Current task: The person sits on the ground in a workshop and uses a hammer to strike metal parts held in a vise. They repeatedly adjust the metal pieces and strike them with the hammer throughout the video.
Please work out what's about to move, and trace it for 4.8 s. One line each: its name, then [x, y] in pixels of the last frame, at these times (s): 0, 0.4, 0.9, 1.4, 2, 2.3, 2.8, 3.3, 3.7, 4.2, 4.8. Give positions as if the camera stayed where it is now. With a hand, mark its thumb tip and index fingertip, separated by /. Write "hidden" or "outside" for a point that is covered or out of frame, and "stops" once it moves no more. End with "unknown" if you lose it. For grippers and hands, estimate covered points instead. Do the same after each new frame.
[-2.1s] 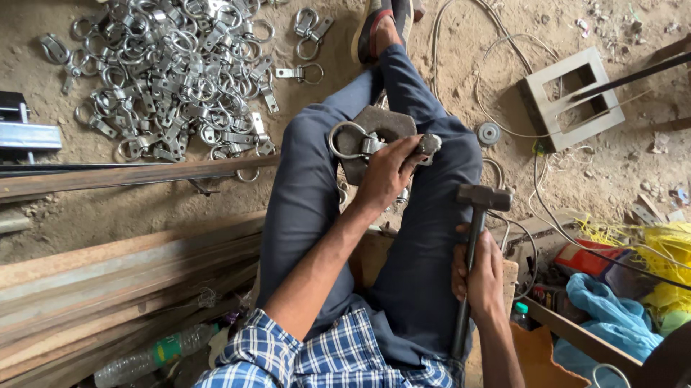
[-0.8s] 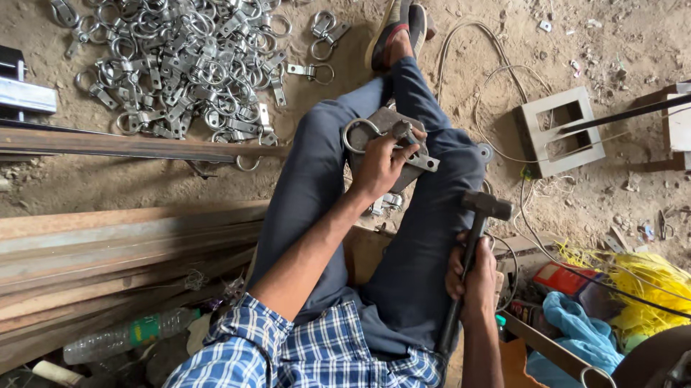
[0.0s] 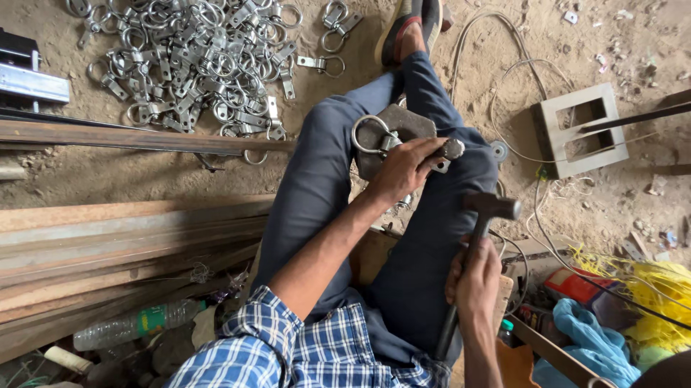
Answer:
black-handled hammer: [473, 251] [570, 236] [484, 239] [490, 230] [492, 227] [493, 225] [494, 226] [489, 227] [486, 232] stops
steel punch: [446, 152] [452, 153] [464, 147] [451, 139] [454, 136] [452, 135] [454, 136] [446, 138] [438, 136] [424, 131] [439, 147]
metal strap with ring: [390, 142] [390, 142] [402, 138] [407, 139] [408, 136] [407, 135] [408, 135] [404, 137] [402, 139] stops
left hand: [442, 158]/[446, 138] [445, 160]/[450, 139] [457, 156]/[460, 136] [456, 153]/[450, 132] [458, 149]/[456, 132] [459, 148]/[456, 129] [460, 149]/[457, 130] [453, 150]/[451, 131] [449, 146]/[449, 130] [438, 142]/[441, 134] [444, 159]/[444, 142]
right hand: [482, 240]/[460, 240] [501, 217]/[513, 210] [493, 234]/[471, 233] [494, 217]/[474, 219] [491, 214]/[474, 214] [490, 213]/[474, 213] [492, 214]/[474, 213] [486, 214]/[470, 213] [484, 216]/[469, 215] stops

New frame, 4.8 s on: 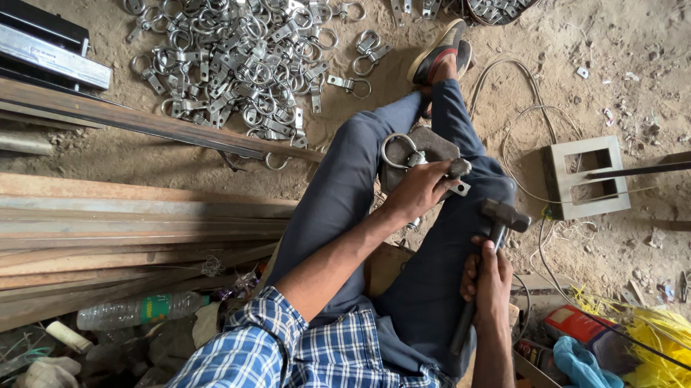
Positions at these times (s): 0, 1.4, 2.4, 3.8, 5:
black-handled hammer: [489, 259] [477, 286] [487, 271] [473, 272] [471, 281]
steel punch: [455, 171] [447, 170] [432, 154] [457, 173] [429, 158]
left hand: [459, 183]/[460, 167] [454, 183]/[456, 170] [444, 163]/[446, 156] [457, 182]/[459, 167] [443, 167]/[445, 164]
right hand: [491, 244]/[472, 241] [491, 273]/[459, 270] [504, 258]/[469, 256] [491, 260]/[457, 256] [481, 271]/[456, 276]

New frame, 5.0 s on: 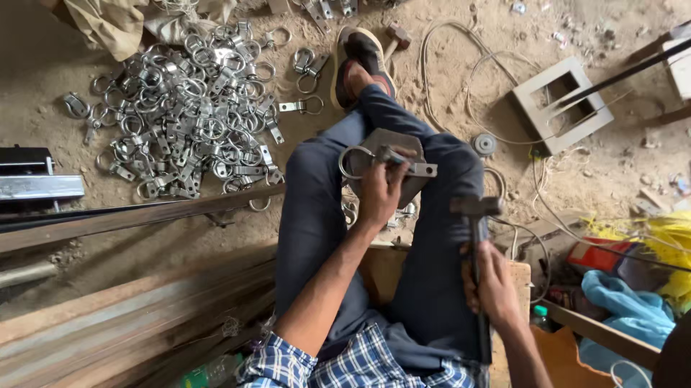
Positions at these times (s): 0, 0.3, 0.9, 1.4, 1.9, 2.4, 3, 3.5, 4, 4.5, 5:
black-handled hammer: [478, 257] [486, 257] [480, 259] [483, 254] [477, 258] [478, 251] [476, 249] [474, 247] [479, 244] [488, 252] [471, 233]
steel punch: [391, 157] [379, 155] [382, 158] [389, 158] [386, 160] [388, 157] [386, 156] [386, 155] [388, 152] [392, 147] [388, 139]
metal strap with ring: [383, 165] [388, 171] [388, 171] [392, 168] [391, 169] [394, 168] [393, 168] [394, 166] [394, 163] [397, 161] [407, 161]
left hand: [408, 161]/[409, 156] [397, 158]/[396, 149] [398, 161]/[400, 155] [405, 161]/[408, 155] [405, 162]/[406, 156] [406, 160]/[407, 153] [405, 159]/[407, 153] [406, 158]/[408, 151] [406, 155]/[408, 148] [406, 155]/[408, 151] [396, 147]/[399, 132]
right hand: [484, 244]/[463, 256] [497, 238]/[467, 251] [489, 241]/[463, 255] [488, 244]/[461, 255] [487, 243]/[459, 254] [487, 240]/[460, 252] [486, 237]/[459, 252] [485, 237]/[458, 250] [488, 233]/[460, 247] [494, 235]/[469, 245] [463, 234]/[465, 223]

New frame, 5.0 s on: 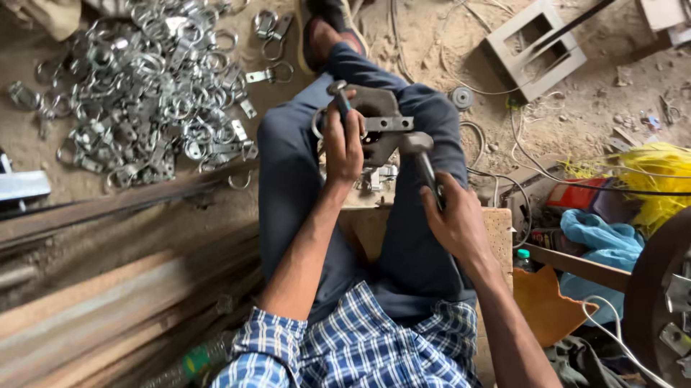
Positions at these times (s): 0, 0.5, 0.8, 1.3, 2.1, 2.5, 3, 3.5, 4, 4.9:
black-handled hammer: [434, 189] [403, 187] [399, 180] [399, 175] [406, 177] [405, 185] [403, 187] [406, 186] [409, 184] [414, 205]
steel punch: [342, 102] [344, 100] [332, 96] [331, 96] [334, 101] [337, 115] [345, 113] [344, 113] [348, 108] [373, 42]
left hand: [351, 110]/[354, 94] [347, 110]/[347, 92] [339, 106]/[341, 91] [339, 107]/[341, 91] [342, 112]/[340, 96] [345, 122]/[342, 107] [351, 122]/[349, 103] [351, 122]/[347, 104] [354, 118]/[353, 100] [372, 54]/[366, 34]
right hand: [426, 190]/[427, 179] [392, 188]/[401, 166] [390, 185]/[397, 156] [391, 183]/[399, 155] [397, 190]/[402, 158] [392, 198]/[400, 166] [383, 206]/[401, 166] [413, 196]/[403, 181] [413, 213]/[408, 206] [313, 270]/[283, 234]

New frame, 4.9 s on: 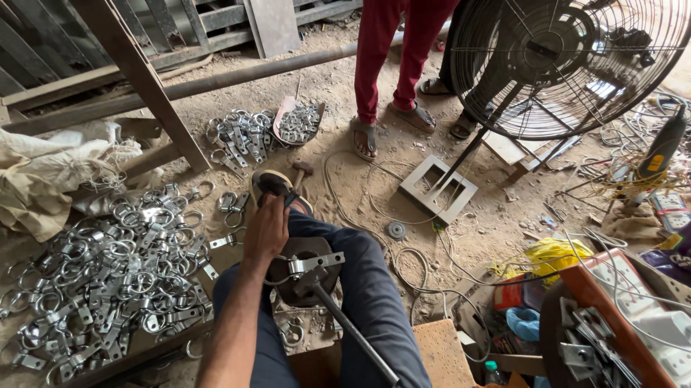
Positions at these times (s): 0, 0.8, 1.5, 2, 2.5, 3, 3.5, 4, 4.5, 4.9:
steel punch: [288, 200] [280, 215] stops
left hand: [288, 208]/[283, 196] [284, 220]/[277, 213] [283, 223]/[276, 221] stops
right hand: outside/[213, 367] [303, 250]/[308, 228] [305, 252]/[306, 233] [404, 62]/outside [377, 33]/[327, 30] [309, 225]/[309, 205] [306, 268]/[305, 254] stops

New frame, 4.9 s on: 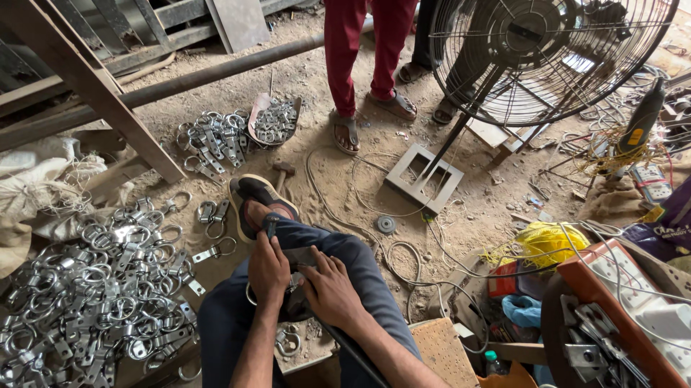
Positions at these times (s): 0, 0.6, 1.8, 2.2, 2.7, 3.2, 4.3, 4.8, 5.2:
right hand: [303, 282]/[300, 266] [303, 282]/[302, 267] [387, 164]/[361, 168] [385, 146]/[402, 113] [302, 252]/[311, 214] [310, 250]/[320, 248] outside outside outside

